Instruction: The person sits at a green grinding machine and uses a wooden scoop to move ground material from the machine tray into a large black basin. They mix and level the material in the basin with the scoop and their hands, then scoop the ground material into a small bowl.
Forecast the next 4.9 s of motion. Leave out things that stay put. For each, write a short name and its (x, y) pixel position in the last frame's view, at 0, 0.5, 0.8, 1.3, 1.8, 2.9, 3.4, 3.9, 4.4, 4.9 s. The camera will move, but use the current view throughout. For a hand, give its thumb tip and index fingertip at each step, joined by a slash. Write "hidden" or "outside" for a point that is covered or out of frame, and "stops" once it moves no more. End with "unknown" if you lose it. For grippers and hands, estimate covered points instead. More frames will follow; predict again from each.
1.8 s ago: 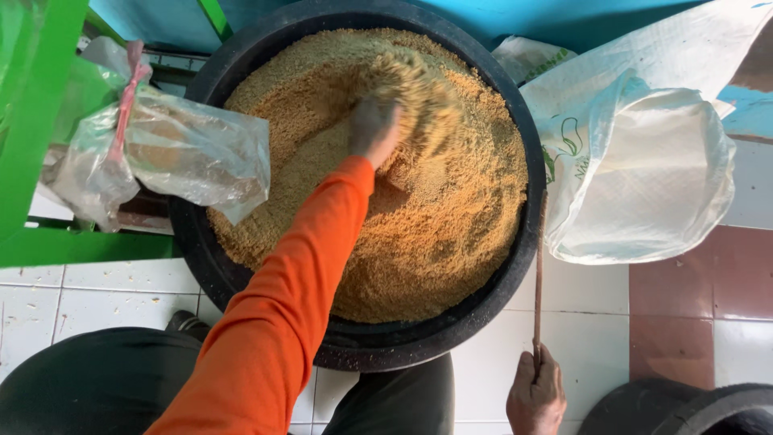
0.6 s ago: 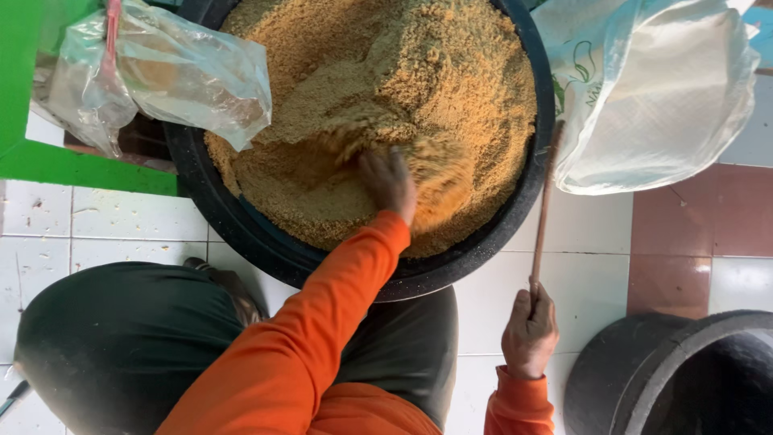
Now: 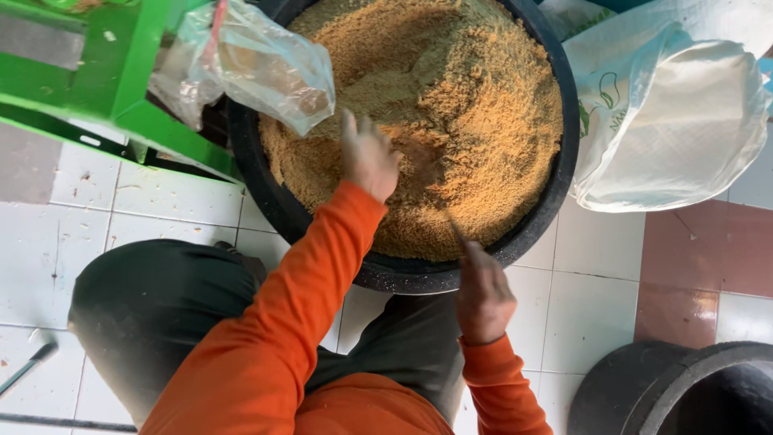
long wooden spatula: (444, 208) (416, 192) (389, 154) (357, 134) hidden (320, 110) (324, 110) (327, 110) hidden hidden
left hand: (340, 113)/(366, 118) (333, 114)/(366, 122) (307, 148)/(267, 131) (310, 136)/(259, 104) (276, 127)/(261, 101) (243, 119)/(248, 105) (235, 119)/(246, 103) (238, 109)/(251, 98) (245, 123)/(253, 105) (245, 115)/(253, 98)
right hand: (469, 253)/(480, 240) (450, 257)/(461, 236) (437, 211)/(434, 200) (389, 156)/(383, 154) (278, 93)/(272, 67) (342, 118)/(332, 117) (249, 80)/(235, 72) (363, 125)/(351, 125) (272, 63)/(258, 51) (307, 80)/(292, 73)

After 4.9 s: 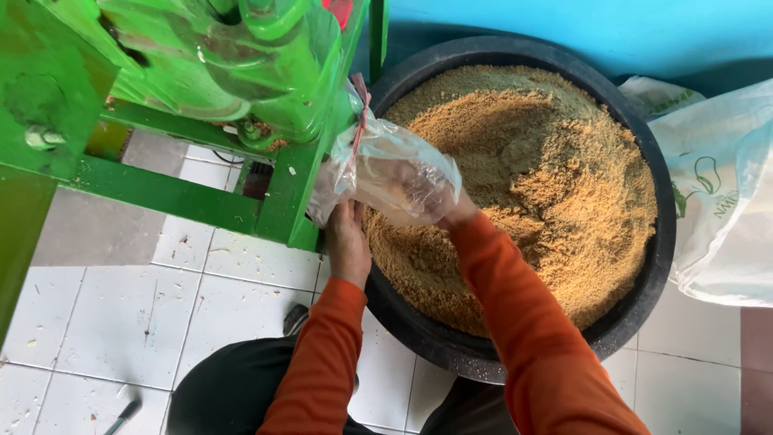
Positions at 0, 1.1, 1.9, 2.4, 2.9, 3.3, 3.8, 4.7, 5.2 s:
left hand: (339, 195)/(343, 176) (331, 180)/(335, 160) (332, 175)/(338, 158) (333, 186)/(341, 170) (337, 189)/(345, 174) (341, 193)/(342, 175) (343, 187)/(343, 172) (335, 188)/(342, 173) (336, 193)/(337, 179)
right hand: (401, 165)/(383, 156) (417, 188)/(408, 170) (433, 195)/(417, 185) (332, 110)/(318, 92) (372, 170)/(361, 156) (325, 112)/(314, 90) (388, 175)/(377, 158) (362, 164)/(353, 144) (374, 170)/(367, 150)

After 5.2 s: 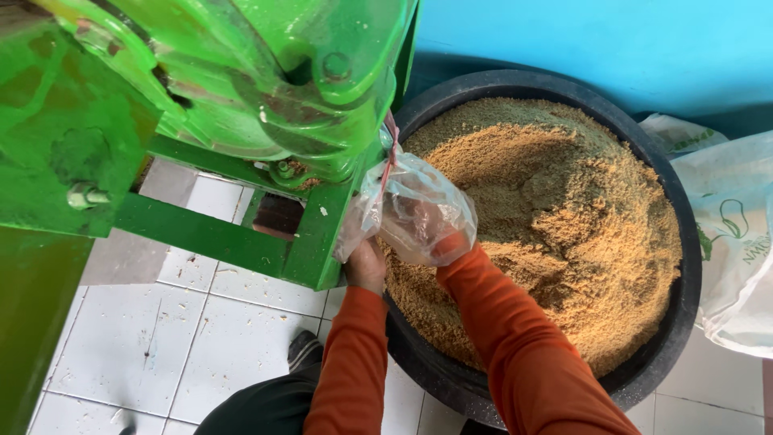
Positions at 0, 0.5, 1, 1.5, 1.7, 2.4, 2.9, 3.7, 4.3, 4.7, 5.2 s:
left hand: (349, 218)/(351, 203) (353, 219)/(361, 201) (352, 220)/(358, 202) (354, 217)/(359, 201) (357, 218)/(362, 201) (353, 213)/(358, 196) (366, 217)/(362, 198) (361, 202)/(359, 186) (358, 210)/(360, 192) (362, 212)/(366, 196) (361, 213)/(367, 199)
right hand: (389, 197)/(383, 176) (351, 156)/(343, 131) (390, 202)/(383, 182) (398, 208)/(389, 187) (393, 201)/(382, 181) (393, 198)/(380, 177) (403, 202)/(387, 182) (480, 240)/(458, 225) (357, 165)/(345, 129) (419, 207)/(406, 180) (411, 206)/(399, 182)

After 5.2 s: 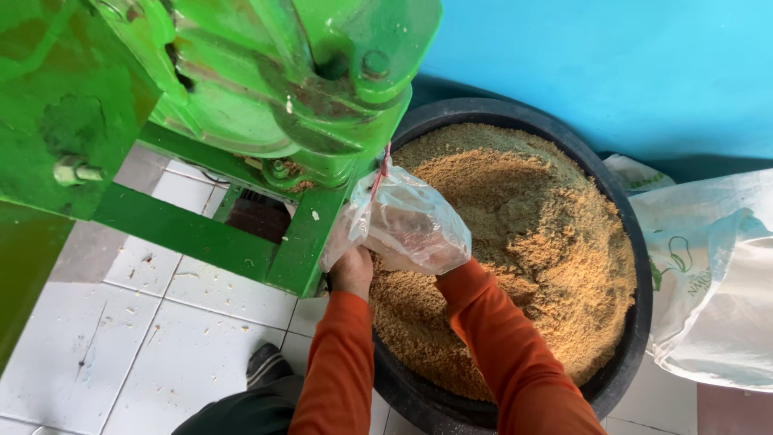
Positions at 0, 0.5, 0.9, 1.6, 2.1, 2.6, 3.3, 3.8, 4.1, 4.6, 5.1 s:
long wooden spatula: hidden hidden hidden hidden hidden (468, 249) hidden hidden hidden (463, 269) (412, 236)
left hand: (338, 223)/(344, 209) (340, 221)/(346, 207) (340, 222)/(347, 207) (342, 224)/(348, 210) (345, 224)/(350, 210) (344, 225)/(348, 210) (331, 221)/(337, 203) (329, 228)/(333, 211) (323, 226)/(331, 209) (334, 210)/(339, 193) (327, 199)/(331, 181)
right hand: (389, 220)/(380, 195) (369, 180)/(356, 158) (366, 157)/(350, 137) (385, 162)/(363, 150) (369, 187)/(363, 168) (497, 279)/(493, 257) (363, 222)/(361, 184) (360, 225)/(356, 186) (378, 232)/(376, 196) (491, 313)/(488, 286) (428, 256)/(422, 242)

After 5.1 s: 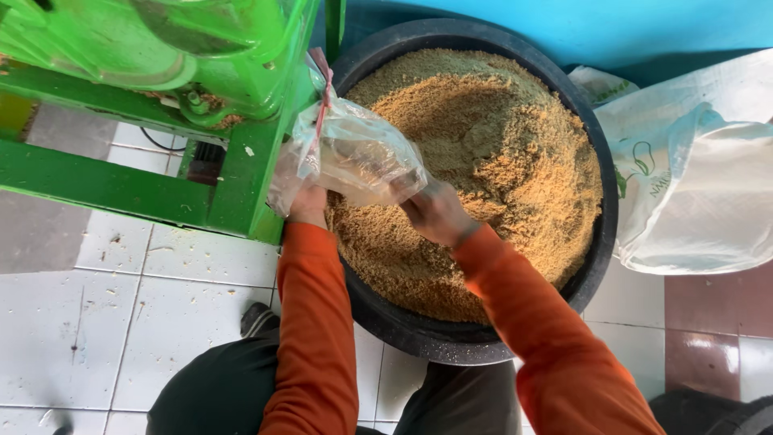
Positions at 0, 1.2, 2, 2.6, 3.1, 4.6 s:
long wooden spatula: (380, 178) (551, 242) (572, 234) (553, 226) (544, 222) (471, 232)
left hand: (290, 152)/(291, 133) (368, 175)/(370, 172) (516, 190)/(493, 164) (459, 122)/(439, 115) (455, 195)/(438, 173) (407, 187)/(383, 192)
right hand: (400, 196)/(391, 182) (592, 327)/(588, 304) (568, 296)/(581, 285) (569, 306)/(579, 289) (561, 310)/(569, 292) (498, 296)/(508, 275)

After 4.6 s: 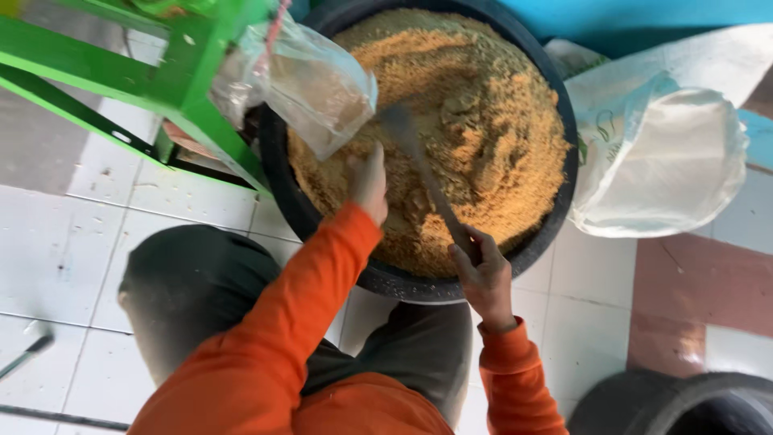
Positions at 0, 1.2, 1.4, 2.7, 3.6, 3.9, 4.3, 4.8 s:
long wooden spatula: (431, 184) (405, 133) (401, 135) hidden hidden hidden (415, 154) (410, 168)
left hand: (378, 140)/(360, 149) (351, 163)/(341, 160) (349, 164)/(335, 161) (344, 188)/(343, 176) (349, 179)/(340, 165) (350, 168)/(356, 168) (352, 160)/(367, 170) (357, 112)/(374, 131)
right hand: (451, 244)/(464, 227) (446, 150)/(443, 147) (442, 156)/(436, 158) (299, 107)/(296, 85) (305, 116)/(298, 95) (311, 115)/(303, 94) (456, 190)/(449, 177) (450, 231)/(452, 213)

